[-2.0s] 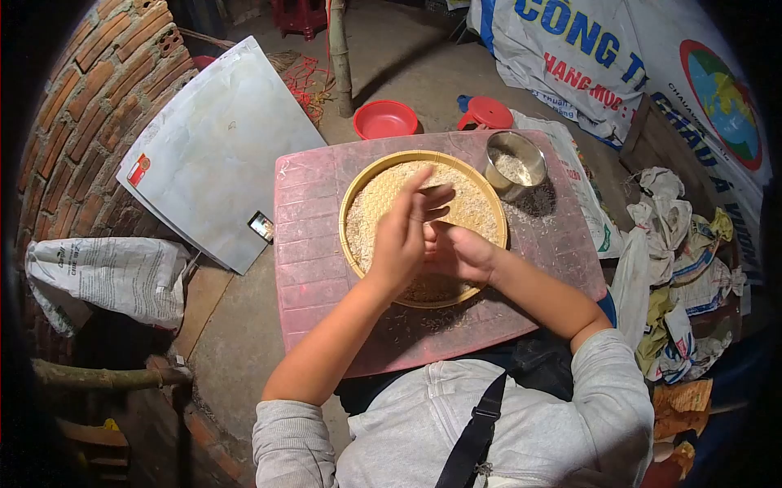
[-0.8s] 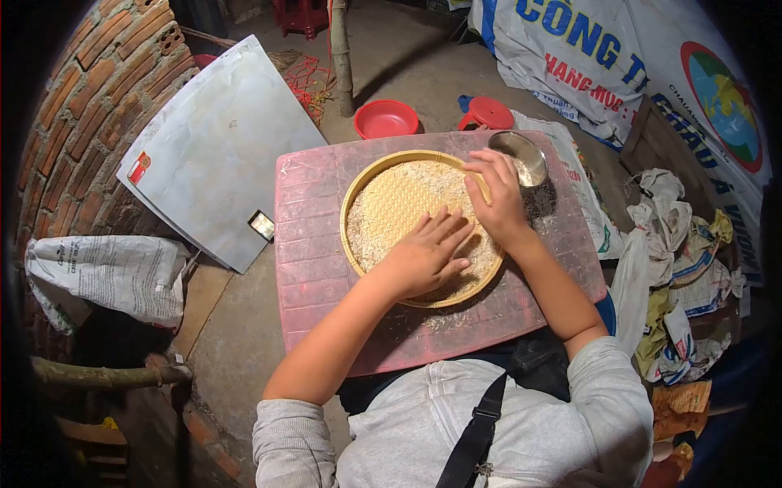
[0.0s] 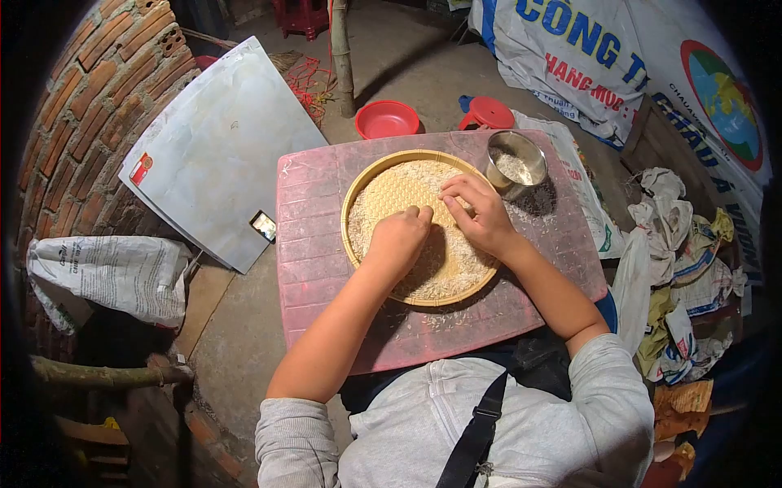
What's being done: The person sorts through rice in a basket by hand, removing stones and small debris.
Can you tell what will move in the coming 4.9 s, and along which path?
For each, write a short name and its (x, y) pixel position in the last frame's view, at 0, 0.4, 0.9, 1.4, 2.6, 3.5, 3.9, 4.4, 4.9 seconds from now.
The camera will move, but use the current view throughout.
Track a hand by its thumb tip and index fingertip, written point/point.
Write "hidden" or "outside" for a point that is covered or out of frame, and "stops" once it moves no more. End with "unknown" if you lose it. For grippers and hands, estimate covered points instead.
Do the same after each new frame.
left hand: (430, 229)/(421, 219) (406, 189)/(406, 212) (385, 174)/(391, 206) (445, 208)/(454, 229) (400, 182)/(420, 203) (443, 213)/(461, 230) (440, 210)/(449, 189) (449, 246)/(443, 207) (443, 242)/(437, 207)
right hand: (449, 202)/(448, 198) (438, 209)/(427, 218) (431, 214)/(412, 230) (432, 219)/(400, 241) (503, 152)/(506, 161) (423, 225)/(400, 244) (441, 200)/(467, 224) (510, 144)/(508, 155) (466, 177)/(467, 171)

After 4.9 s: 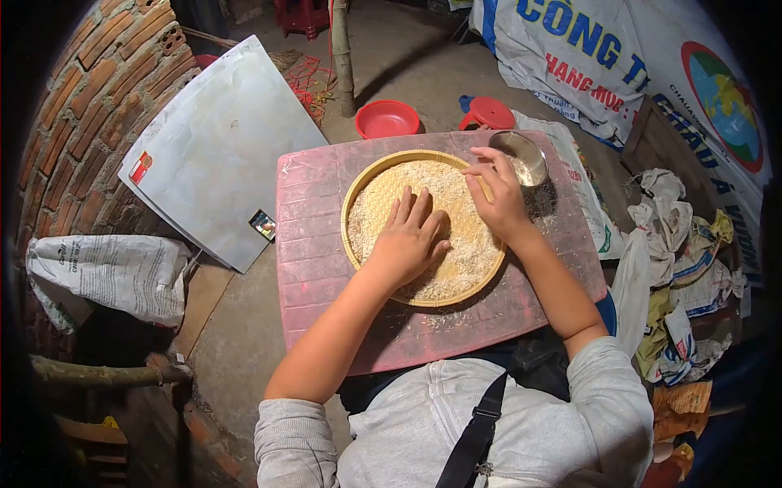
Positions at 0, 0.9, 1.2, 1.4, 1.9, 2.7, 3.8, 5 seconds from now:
left hand: (447, 243)/(440, 209) (415, 188)/(410, 204) (402, 183)/(415, 198) (410, 186)/(431, 208) (382, 175)/(397, 197) (458, 244)/(451, 205) (446, 248)/(464, 226) (455, 241)/(461, 225)
right hand: (470, 179)/(470, 173) (444, 198)/(423, 204) (428, 220)/(414, 227) (424, 227)/(406, 239) (431, 211)/(453, 234) (484, 167)/(479, 160) (437, 215)/(418, 227) (439, 207)/(426, 219)

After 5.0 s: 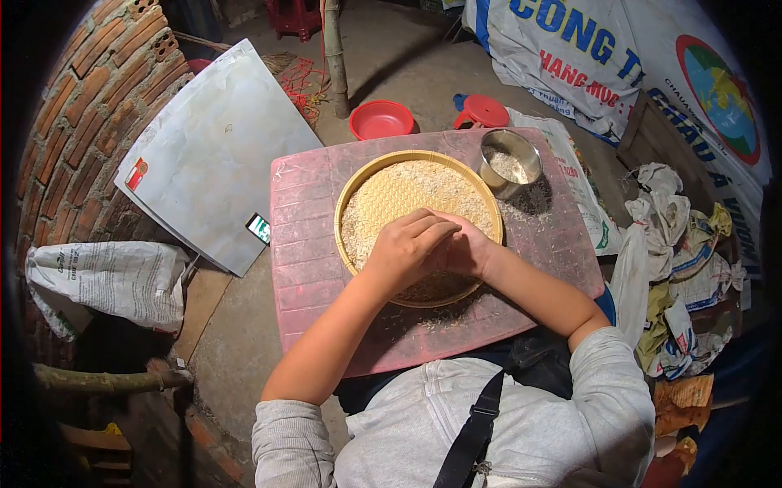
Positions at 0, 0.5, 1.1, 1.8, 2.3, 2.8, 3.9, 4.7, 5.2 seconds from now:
stainless steel cup: (510, 162) (510, 162) (510, 162) (508, 163) (507, 154) (450, 189) (438, 196) (477, 163) (485, 158)
left hand: (449, 241)/(454, 225) (439, 220)/(438, 193) (436, 236)/(435, 208) (436, 235)/(435, 208) (445, 226)/(436, 185) (441, 217)/(415, 166) (413, 212)/(402, 152) (366, 197)/(353, 168) (337, 188)/(337, 173)
right hand: (433, 207)/(420, 220) (447, 190)/(470, 214) (503, 149)/(507, 154) (525, 153)/(523, 143) (534, 144)/(528, 125) (495, 186)/(476, 158) (450, 232)/(445, 207) (519, 150)/(508, 136) (523, 149)/(512, 142)

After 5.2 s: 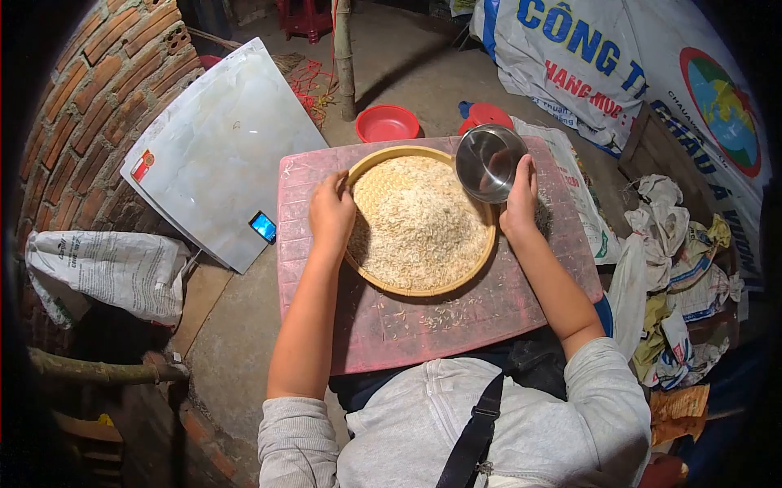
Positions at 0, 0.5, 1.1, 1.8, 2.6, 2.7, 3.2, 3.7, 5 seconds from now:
round woven bamboo basket of rice: (415, 220) (397, 209) stops
stainless steel cup: (491, 163) (519, 150) (585, 179) (601, 191) (577, 226) (575, 225) (570, 220) (580, 216) (587, 211)
left hand: (346, 188)/(346, 174) (326, 181)/(318, 163) (493, 312)/(490, 262) (546, 238)/(533, 196) (534, 197)/(517, 170) (552, 207)/(537, 180) (579, 198)/(565, 174) (598, 178)/(587, 157) (621, 232)/(616, 206)
right hand: (528, 156)/(516, 150) (554, 154)/(539, 151) (615, 186)/(598, 180) (625, 200)/(616, 197) (598, 218)/(591, 222) (594, 218)/(587, 221) (590, 215)/(582, 215) (602, 215)/(594, 217) (602, 232)/(598, 215)

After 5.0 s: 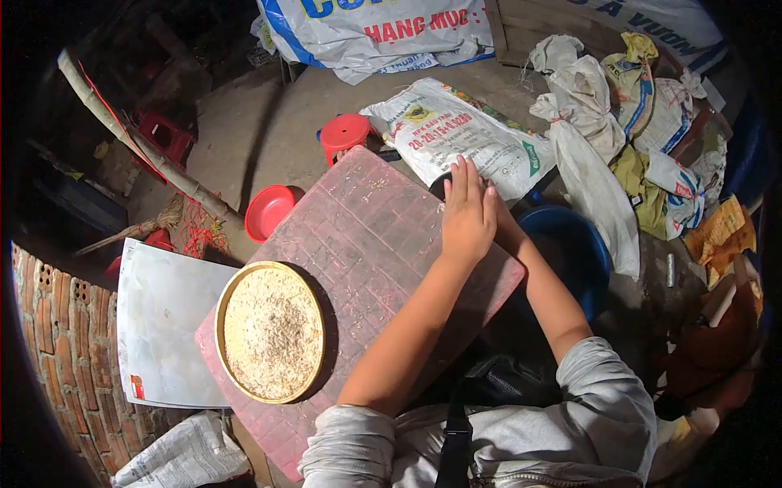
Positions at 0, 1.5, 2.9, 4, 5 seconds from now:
stainless steel cup: (444, 187) (385, 207) (366, 228) stops
left hand: (490, 189)/(466, 161) (246, 401)/(220, 385) unknown
right hand: (476, 196)/(464, 175) (385, 179)/(386, 179) (262, 348)/(257, 343) (303, 334)/(283, 324) (306, 335)/(305, 332)

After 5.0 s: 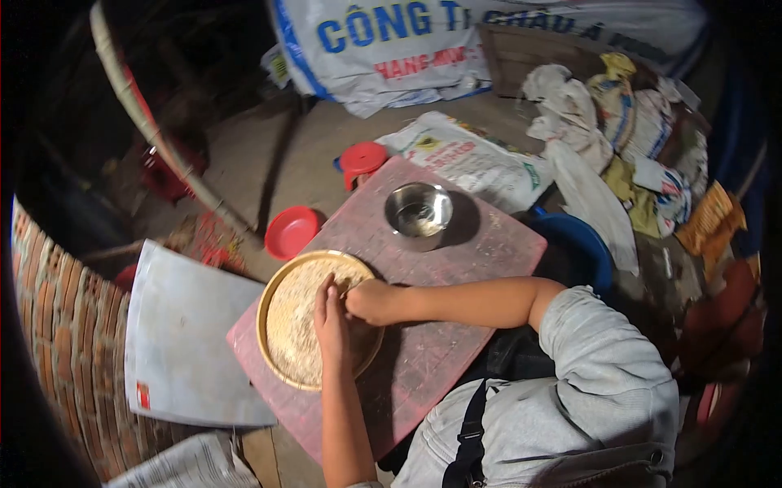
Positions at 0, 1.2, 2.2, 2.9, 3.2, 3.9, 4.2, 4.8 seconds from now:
left hand: (332, 289)/(333, 274) (277, 326)/(283, 319) (276, 313)/(293, 340) (281, 307)/(297, 335) (283, 307)/(297, 335) (282, 309)/(297, 336) (292, 305)/(305, 330) (307, 298)/(317, 322)
right hand: (361, 314)/(360, 312) (334, 323)/(326, 306) (330, 318)/(341, 313) stops

